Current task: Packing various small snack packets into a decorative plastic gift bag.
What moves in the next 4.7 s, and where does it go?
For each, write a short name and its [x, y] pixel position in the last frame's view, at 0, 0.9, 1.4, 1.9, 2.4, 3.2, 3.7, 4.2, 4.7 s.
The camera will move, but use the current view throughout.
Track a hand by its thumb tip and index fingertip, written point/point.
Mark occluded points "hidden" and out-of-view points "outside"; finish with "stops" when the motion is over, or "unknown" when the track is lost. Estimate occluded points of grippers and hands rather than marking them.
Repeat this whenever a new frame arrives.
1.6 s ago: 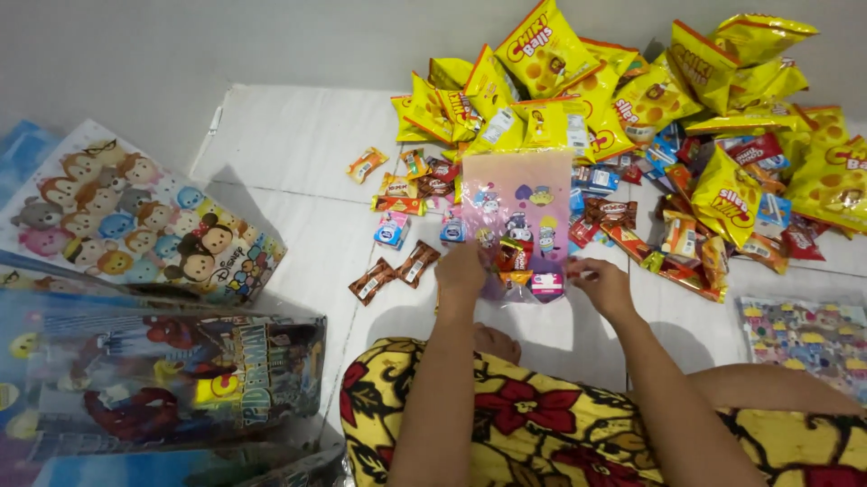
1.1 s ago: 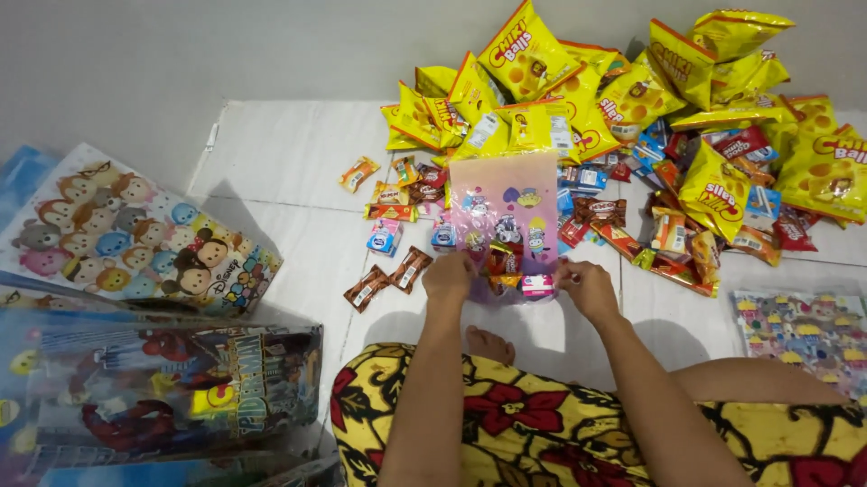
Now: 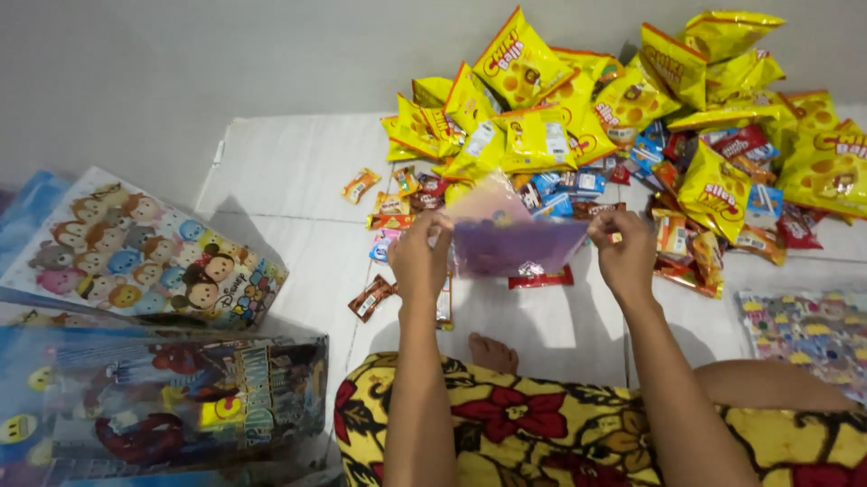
pink and purple cartoon gift bag: [512, 238] [519, 246] [529, 245] [536, 259] [491, 217] [473, 126] [426, 125] [376, 132] [442, 140]
left hand: [450, 226]/[449, 226] [440, 208]/[442, 215] [434, 215]/[436, 216] [481, 249]/[469, 222] [484, 262]/[476, 265] [527, 255]/[495, 218] [498, 239]/[481, 207] [457, 227]/[449, 206] [495, 237]/[472, 213]
right hand: [586, 227]/[593, 224] [622, 208]/[623, 207] [650, 206]/[653, 207] [587, 278]/[598, 241] [529, 311]/[532, 285] [547, 256]/[541, 222] [552, 237]/[552, 207] [523, 219]/[524, 206] [585, 216]/[582, 216]

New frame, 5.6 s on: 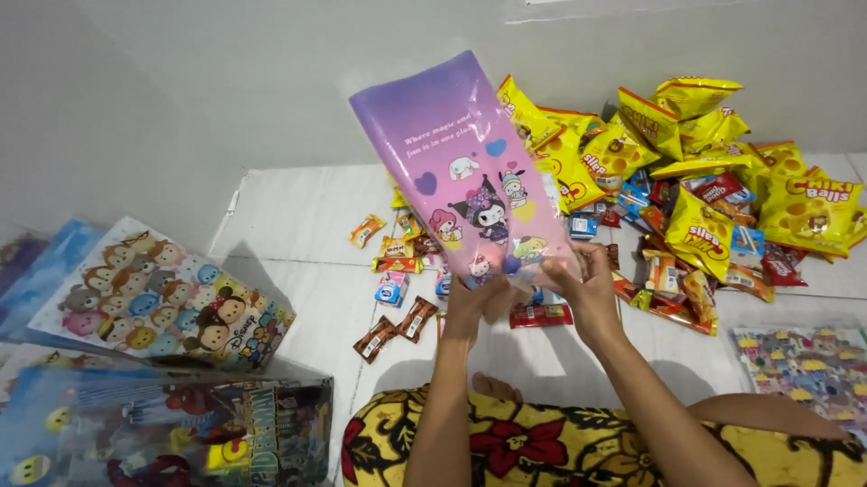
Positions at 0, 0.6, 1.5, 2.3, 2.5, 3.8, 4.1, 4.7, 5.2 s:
pink and purple cartoon gift bag: [463, 176] [465, 165] [432, 161] [518, 195] [512, 191] [500, 194] [521, 197] [515, 181] [521, 216]
left hand: [518, 277]/[494, 257] [519, 283]/[477, 242] [496, 267]/[486, 249] [506, 293]/[484, 265] [512, 295]/[490, 263] [522, 287]/[495, 249] [519, 299]/[486, 251] [532, 303]/[501, 260] [504, 320]/[488, 290]
right hand: [546, 260]/[572, 244] [542, 285]/[572, 230] [550, 273]/[559, 231] [580, 274]/[543, 270] [554, 299]/[551, 278] [583, 257]/[578, 253] [554, 305]/[545, 284] [557, 290]/[551, 261] [545, 319]/[550, 290]

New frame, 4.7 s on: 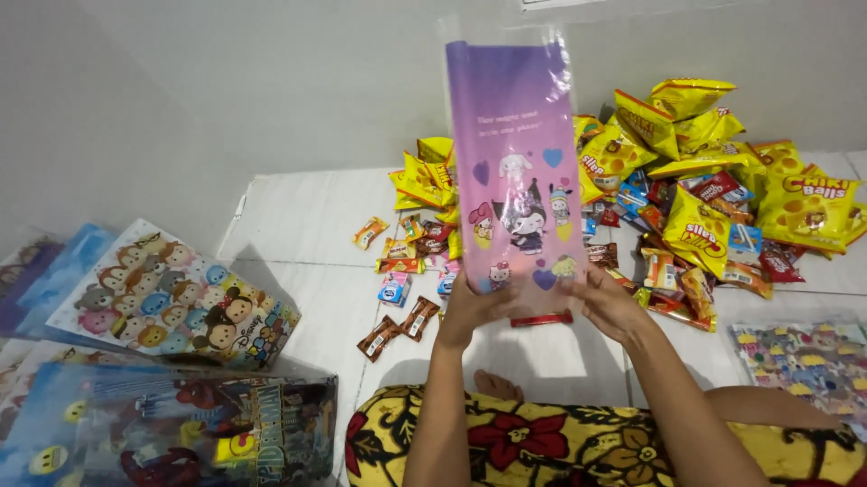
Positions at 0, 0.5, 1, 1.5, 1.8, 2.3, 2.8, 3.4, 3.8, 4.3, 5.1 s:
pink and purple cartoon gift bag: [516, 179] [524, 214] [558, 268] [547, 270] [551, 280] [547, 279] [546, 277] [543, 284] [533, 280] [535, 284] [544, 273]
left hand: [533, 297]/[503, 255] [507, 316]/[492, 287] [494, 316]/[490, 304] [478, 308]/[474, 302] [490, 303]/[484, 289] [496, 295]/[488, 284] [498, 265]/[486, 254] [494, 250]/[482, 233] [484, 250]/[480, 228] [487, 255]/[487, 229] [522, 255]/[523, 261]
right hand: [559, 285]/[552, 257] [548, 315]/[553, 287] [571, 328]/[573, 311] [580, 319]/[581, 312] [575, 320]/[581, 303] [582, 313]/[585, 293] [592, 280]/[603, 267] [630, 252]/[620, 254] [637, 260]/[601, 254] [639, 271]/[574, 258] [576, 242]/[560, 238]

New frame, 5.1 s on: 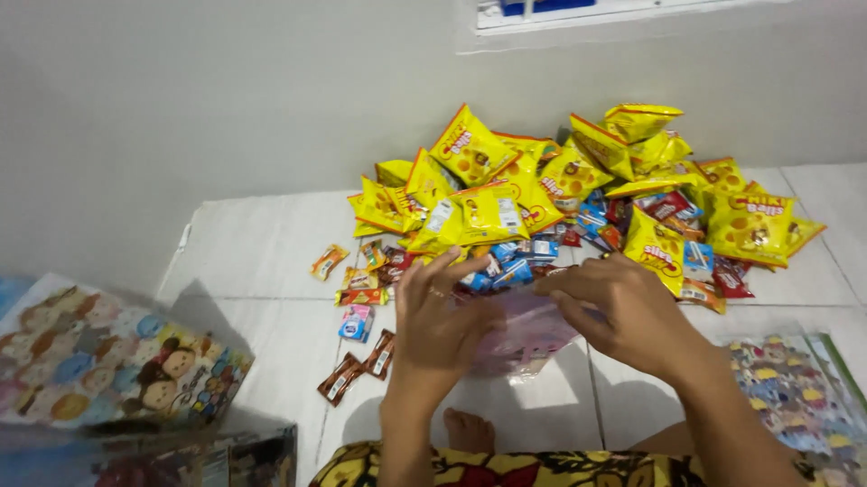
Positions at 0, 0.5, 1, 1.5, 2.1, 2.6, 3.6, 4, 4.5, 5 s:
pink and purple cartoon gift bag: [522, 331] [542, 314] [529, 311] [539, 319] [536, 327] [523, 332] [492, 359] [478, 367] [485, 370] [480, 365]
yellow Chiki Balls snack packet: [654, 249] [654, 249] [664, 239] [602, 298] [611, 339] [598, 353] [603, 243] [532, 286] [528, 293] [490, 317]
left hand: [498, 314]/[499, 320] [502, 297]/[495, 297] [478, 305]/[490, 290] [485, 304]/[496, 296] [489, 325]/[499, 310] [467, 323]/[484, 311] [456, 324]/[464, 316] [425, 324]/[448, 296] [444, 336]/[464, 302] [442, 318]/[445, 284]
right hand: [554, 296]/[535, 289] [666, 267]/[657, 282] [664, 243]/[644, 261] [578, 325]/[586, 322] [560, 346]/[608, 319] [630, 355]/[635, 366] [718, 174]/[724, 175] [613, 239]/[607, 226] [594, 251]/[568, 234] [516, 286]/[495, 279]

